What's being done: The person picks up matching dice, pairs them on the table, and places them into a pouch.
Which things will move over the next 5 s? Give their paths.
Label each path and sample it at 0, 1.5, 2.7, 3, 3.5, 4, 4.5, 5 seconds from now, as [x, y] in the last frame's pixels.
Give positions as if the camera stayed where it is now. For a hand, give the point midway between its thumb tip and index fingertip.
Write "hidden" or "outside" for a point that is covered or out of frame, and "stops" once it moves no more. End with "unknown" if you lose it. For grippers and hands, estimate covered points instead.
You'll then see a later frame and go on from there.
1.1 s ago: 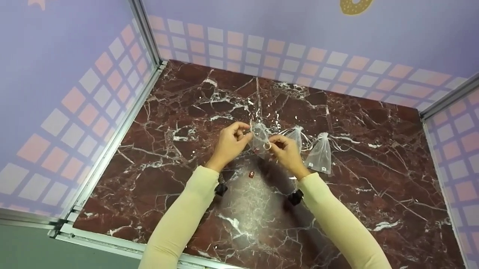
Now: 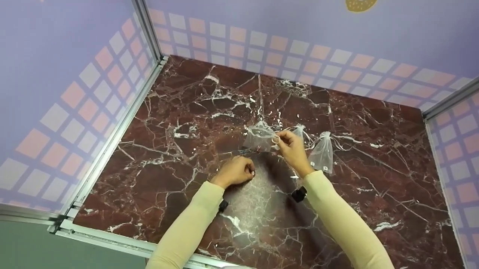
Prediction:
small red die: [252, 173] [250, 137] hidden hidden hidden hidden hidden hidden
left hand: [250, 171] [252, 134] [251, 121] [245, 114] [248, 119] [246, 120] [239, 120] [229, 118]

